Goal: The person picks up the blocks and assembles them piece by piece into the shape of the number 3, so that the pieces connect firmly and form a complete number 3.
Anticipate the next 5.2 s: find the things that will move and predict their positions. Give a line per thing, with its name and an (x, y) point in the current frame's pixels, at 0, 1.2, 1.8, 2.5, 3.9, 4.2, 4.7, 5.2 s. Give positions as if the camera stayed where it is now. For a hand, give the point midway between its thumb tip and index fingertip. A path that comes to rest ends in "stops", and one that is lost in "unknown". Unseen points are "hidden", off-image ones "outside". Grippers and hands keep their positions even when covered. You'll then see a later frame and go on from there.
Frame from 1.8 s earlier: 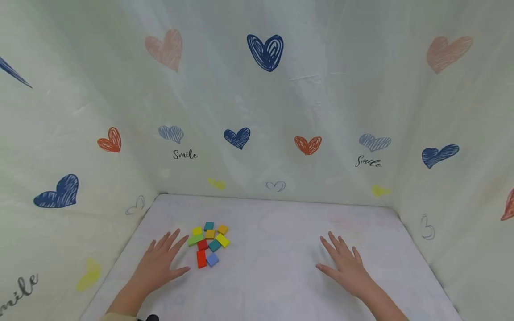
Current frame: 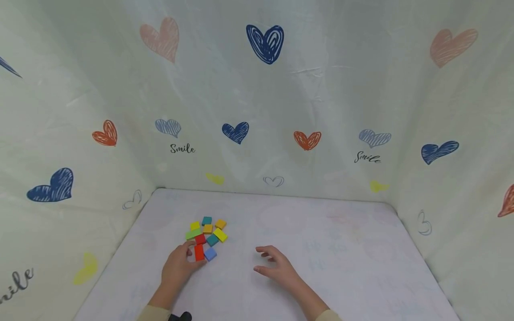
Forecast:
orange-red rectangular block: (199, 252) (202, 244) (229, 238) (253, 239) (273, 232) (272, 235) (272, 237) (273, 239)
left hand: (195, 257) (199, 249) (227, 242) (250, 241) (267, 237) (266, 239) stops
right hand: (253, 261) (242, 256) (255, 245) (266, 238) (277, 234) (277, 239) stops

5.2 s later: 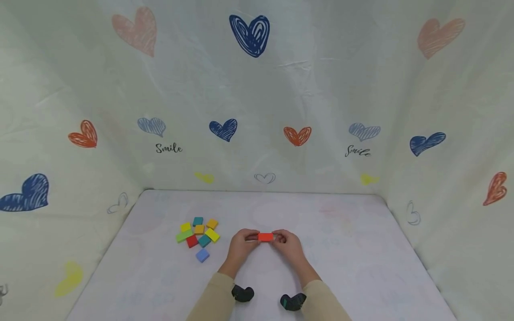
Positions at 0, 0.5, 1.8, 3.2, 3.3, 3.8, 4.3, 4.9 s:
left hand: (257, 240) (259, 242) (252, 237) (186, 242) (183, 243) (180, 245) stops
right hand: (270, 240) (271, 242) (269, 237) (208, 242) (206, 243) (192, 244) stops

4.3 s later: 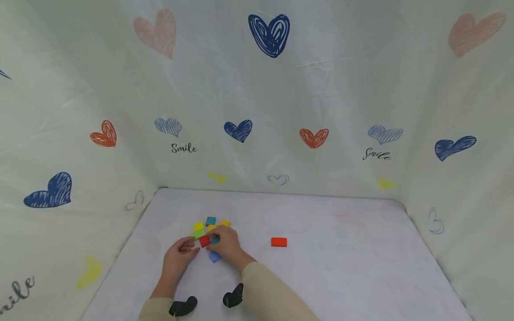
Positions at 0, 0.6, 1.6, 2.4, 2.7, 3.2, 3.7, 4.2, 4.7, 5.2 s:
red square block: (205, 241) (204, 241) (216, 236) (252, 231) (265, 229) (283, 228) (293, 233) (296, 238) stops
left hand: (191, 246) (191, 247) (196, 240) (230, 240) (243, 241) (260, 241) (269, 240) stops
right hand: (202, 244) (202, 243) (214, 238) (248, 234) (261, 231) (280, 230) (290, 235) (293, 242) stops

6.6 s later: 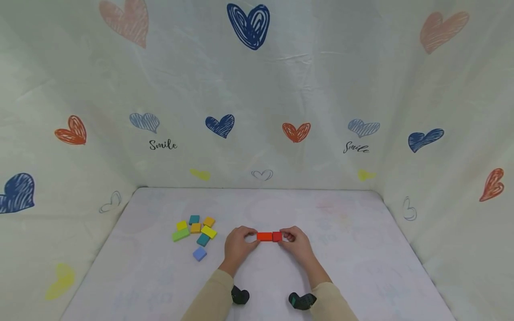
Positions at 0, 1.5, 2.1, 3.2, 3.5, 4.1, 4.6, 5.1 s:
left hand: (255, 239) (255, 237) (230, 230) (189, 233) (186, 235) (186, 238) (186, 240) (192, 237)
right hand: (278, 239) (276, 236) (249, 226) (204, 233) (196, 240) (196, 241) (196, 242) (201, 239)

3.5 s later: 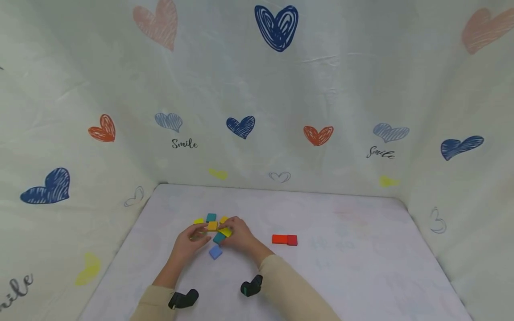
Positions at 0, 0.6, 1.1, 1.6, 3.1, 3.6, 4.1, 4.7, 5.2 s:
teal square block: (218, 238) (219, 238) (219, 238) (224, 235) (284, 223) (296, 224) (300, 226) stops
left hand: (204, 233) (203, 236) (204, 237) (209, 235) (260, 237) (271, 237) stops
right hand: (213, 239) (213, 240) (213, 241) (218, 238) (280, 224) (293, 225) (298, 228) stops

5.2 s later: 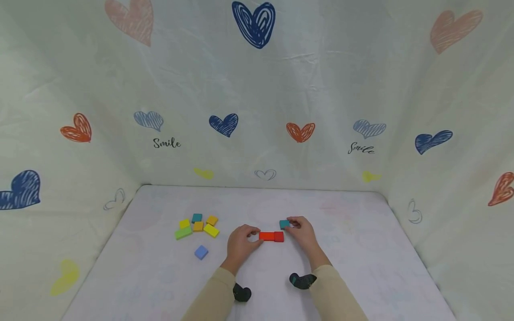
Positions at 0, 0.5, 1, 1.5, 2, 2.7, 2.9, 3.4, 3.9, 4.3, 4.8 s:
left hand: (259, 238) (258, 238) (259, 238) (259, 238) (259, 238) (259, 238) (259, 237) (245, 232) (221, 229) (203, 227) (194, 224)
right hand: (285, 225) (284, 227) (285, 228) (285, 228) (285, 228) (285, 228) (285, 228) (276, 217) (247, 219) (224, 222) (209, 225)

